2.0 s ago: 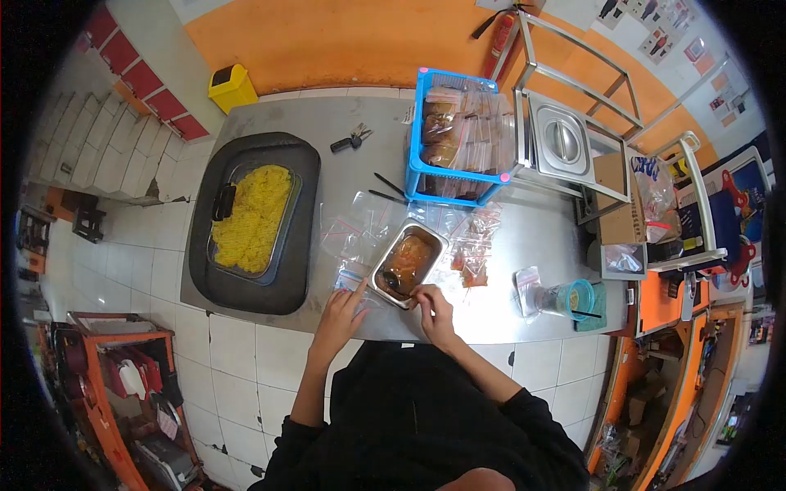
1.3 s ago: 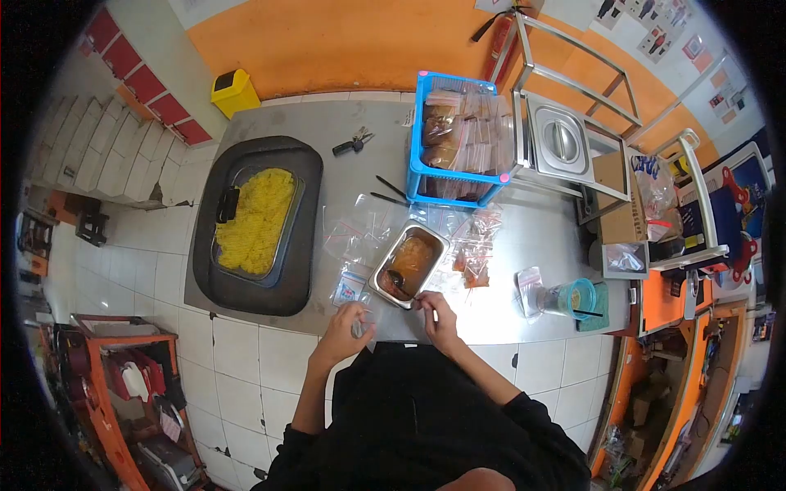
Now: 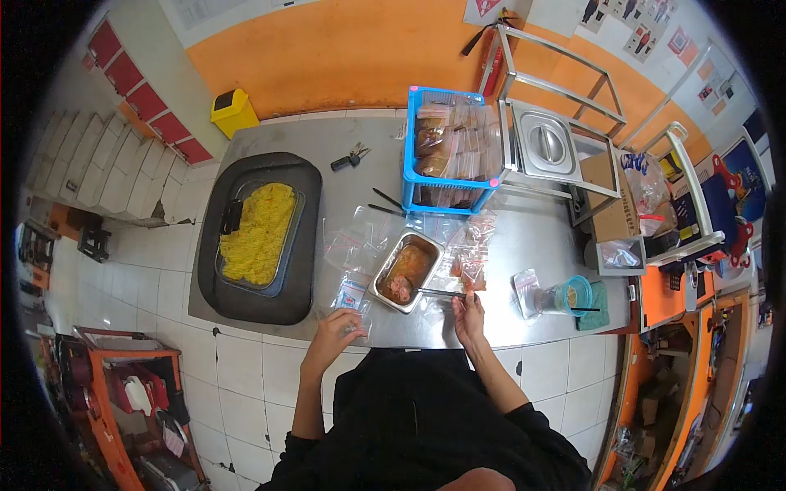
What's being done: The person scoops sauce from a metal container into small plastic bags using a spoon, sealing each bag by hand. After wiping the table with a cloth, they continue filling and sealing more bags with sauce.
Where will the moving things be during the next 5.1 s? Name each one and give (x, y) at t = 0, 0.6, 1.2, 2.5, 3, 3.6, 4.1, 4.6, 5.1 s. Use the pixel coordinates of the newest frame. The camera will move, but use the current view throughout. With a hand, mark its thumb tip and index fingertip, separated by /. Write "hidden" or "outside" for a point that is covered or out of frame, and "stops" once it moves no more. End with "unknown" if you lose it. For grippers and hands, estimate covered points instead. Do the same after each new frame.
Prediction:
black long-handled spoon: (435, 292) (423, 299) (431, 286) (429, 302) (431, 296) (443, 280) (470, 229) (453, 227) (379, 251)
small clear zip bag: (355, 329) (352, 327) (354, 332) (354, 328) (353, 319) (365, 295) (390, 261) (402, 262) (407, 257)
left hand: (364, 332)/(357, 325) (361, 331)/(353, 323) (362, 334)/(352, 327) (361, 331)/(351, 325) (362, 321)/(354, 314) (373, 299)/(363, 285) (394, 267)/(378, 236) (407, 267)/(394, 232) (424, 266)/(397, 224)
right hand: (471, 287)/(465, 286) (459, 293)/(452, 293) (464, 290)/(457, 292) (469, 299)/(463, 299) (468, 292)/(462, 293) (481, 277)/(474, 277) (523, 204)/(517, 206) (485, 173)/(481, 177) (369, 209)/(381, 200)

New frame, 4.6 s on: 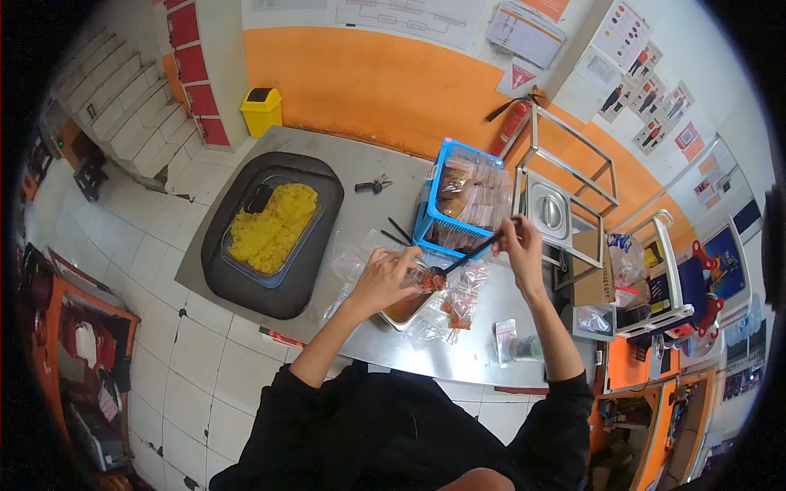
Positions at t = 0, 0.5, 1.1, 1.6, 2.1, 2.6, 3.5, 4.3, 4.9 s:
black long-handled spoon: (473, 254) (433, 248) (427, 255) (483, 256) (459, 264) (435, 273) stops
small clear zip bag: (416, 279) (423, 274) (419, 276) (407, 283) (408, 276) (424, 257) (432, 268) (479, 288) (468, 319)
left hand: (419, 285)/(418, 251) (436, 286)/(421, 245) (434, 280)/(418, 245) (415, 288)/(403, 254) (416, 274)/(391, 248) (409, 249)/(415, 240) (422, 258)/(427, 250) (478, 278)/(479, 271) (445, 292)/(444, 266)
right hand: (504, 218)/(499, 222) (425, 217)/(436, 212) (418, 232)/(431, 226) (526, 229)/(521, 236) (427, 278)/(435, 262) (442, 247)/(440, 237) (441, 259)/(443, 255) (488, 284)/(490, 278) (466, 318)/(471, 303)

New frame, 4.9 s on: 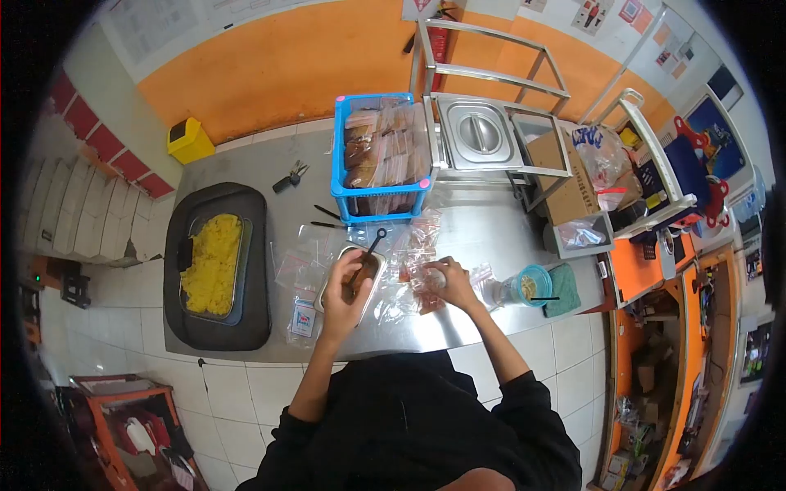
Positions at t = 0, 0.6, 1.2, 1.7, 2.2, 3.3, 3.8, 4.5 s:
black long-handled spoon: (370, 250) (370, 250) (370, 250) (370, 250) (370, 250) (353, 286) (356, 301) (375, 291)
small clear zip bag: (430, 282) hidden hidden (423, 301) (423, 301) (423, 301) (423, 301) hidden
small clear zip bag: hidden (405, 294) (374, 315) (352, 317) (335, 300) (310, 329) (318, 333) (318, 334)
left hand: (371, 281)/(360, 253) (360, 295)/(357, 279) (362, 307)/(361, 296) (349, 315)/(348, 308) (323, 306)/(324, 298) (319, 340)/(300, 307) (328, 342)/(308, 303) (329, 343)/(309, 305)
right hand: (427, 283)/(427, 265) (401, 299)/(399, 289) (361, 328)/(367, 304) (352, 318)/(351, 312) (346, 297)/(360, 301) (363, 296)/(362, 290) (368, 294)/(366, 296) (403, 275)/(400, 266)

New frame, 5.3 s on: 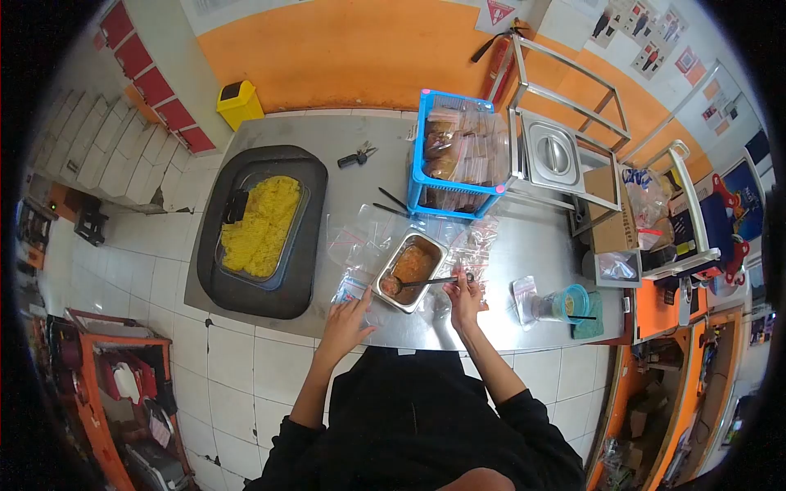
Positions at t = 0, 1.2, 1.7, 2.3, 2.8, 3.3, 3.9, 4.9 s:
black long-handled spoon: (427, 282) (431, 293) (432, 284) (431, 283) (435, 279) (448, 276) (460, 234) (383, 304)
small clear zip bag: (366, 314) (354, 308) (352, 305) (352, 304) (354, 307) (370, 276) (398, 261) (400, 266)
left hand: (373, 326)/(368, 284) (357, 319)/(346, 278) (357, 316)/(345, 277) (360, 315)/(346, 278) (364, 304)/(354, 284) (381, 281)/(365, 250) (405, 267)/(388, 224) (419, 269)/(394, 221)
right hand: (464, 269)/(457, 268) (465, 282)/(458, 282) (464, 282)/(461, 284) (463, 285)/(461, 287) (468, 281)/(464, 278) (481, 270)/(473, 272) (507, 191)/(498, 199) (420, 291)/(415, 282)

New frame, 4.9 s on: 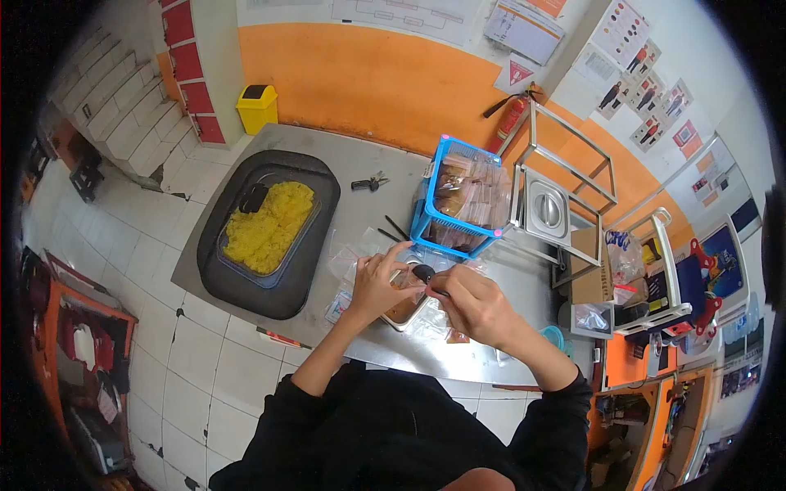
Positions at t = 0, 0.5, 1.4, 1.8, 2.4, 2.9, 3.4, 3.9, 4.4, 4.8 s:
black long-handled spoon: (432, 281) (448, 279) (425, 296) (409, 304) stops
small clear zip bag: (407, 281) (407, 280) (393, 282) (411, 286) (422, 286) (426, 284) (459, 292) (475, 293) (470, 299) (468, 331)
left hand: (422, 287)/(410, 240) (423, 288)/(410, 240) (405, 283)/(390, 244) (413, 276)/(399, 243) (416, 269)/(421, 267) (426, 274)/(427, 269) (463, 283)/(463, 276) (473, 286)/(475, 280) (472, 292)/(471, 284) (472, 326)/(482, 302)
right hand: (436, 295)/(436, 284) (453, 279)/(454, 274) (443, 293)/(439, 288) (426, 275)/(425, 271) (441, 275)/(440, 271) (436, 279)/(436, 273) (471, 285)/(471, 281) (490, 291)/(492, 285) (480, 295)/(482, 290) (480, 343)/(481, 338)

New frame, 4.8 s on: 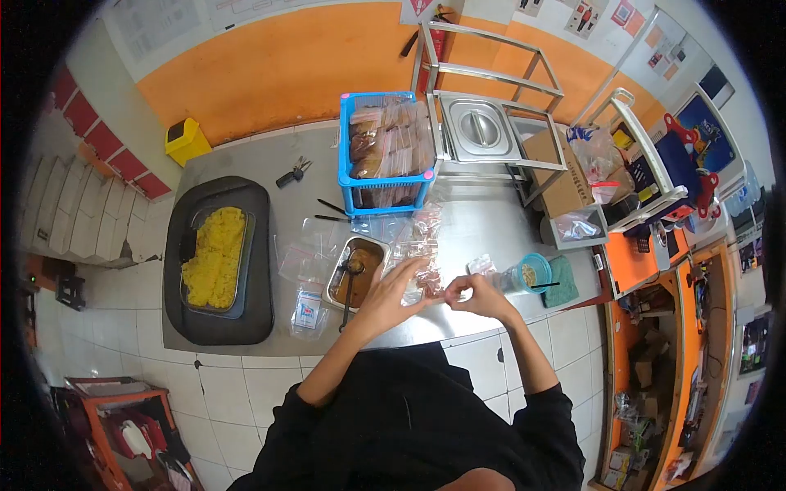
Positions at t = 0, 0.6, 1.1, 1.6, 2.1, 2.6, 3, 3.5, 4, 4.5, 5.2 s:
black long-handled spoon: (350, 291) (350, 291) (350, 291) (350, 291) (350, 291) (350, 291) (350, 291) (340, 292) (340, 272) (344, 279) (351, 269)
small clear zip bag: hidden (401, 290) (399, 289) (353, 296) (344, 309) (334, 310) (338, 304) (286, 325) (291, 328) stops
left hand: (425, 291)/(426, 262) (341, 287)/(327, 262) (374, 292)/(371, 271) (349, 293)/(346, 285) (343, 307)/(333, 295) (320, 312)/(315, 310) (340, 320)/(335, 313) (291, 325)/(280, 315) (300, 330)/(291, 325) stops
right hand: (448, 301)/(448, 296) (402, 289)/(400, 277) (424, 268)/(426, 275) (361, 303)/(360, 286) (345, 314)/(349, 308) (343, 303)/(357, 303) (342, 302)/(349, 299) (358, 324)/(343, 315) (359, 276)/(363, 276) (355, 287)/(357, 286) (368, 280)/(367, 279)

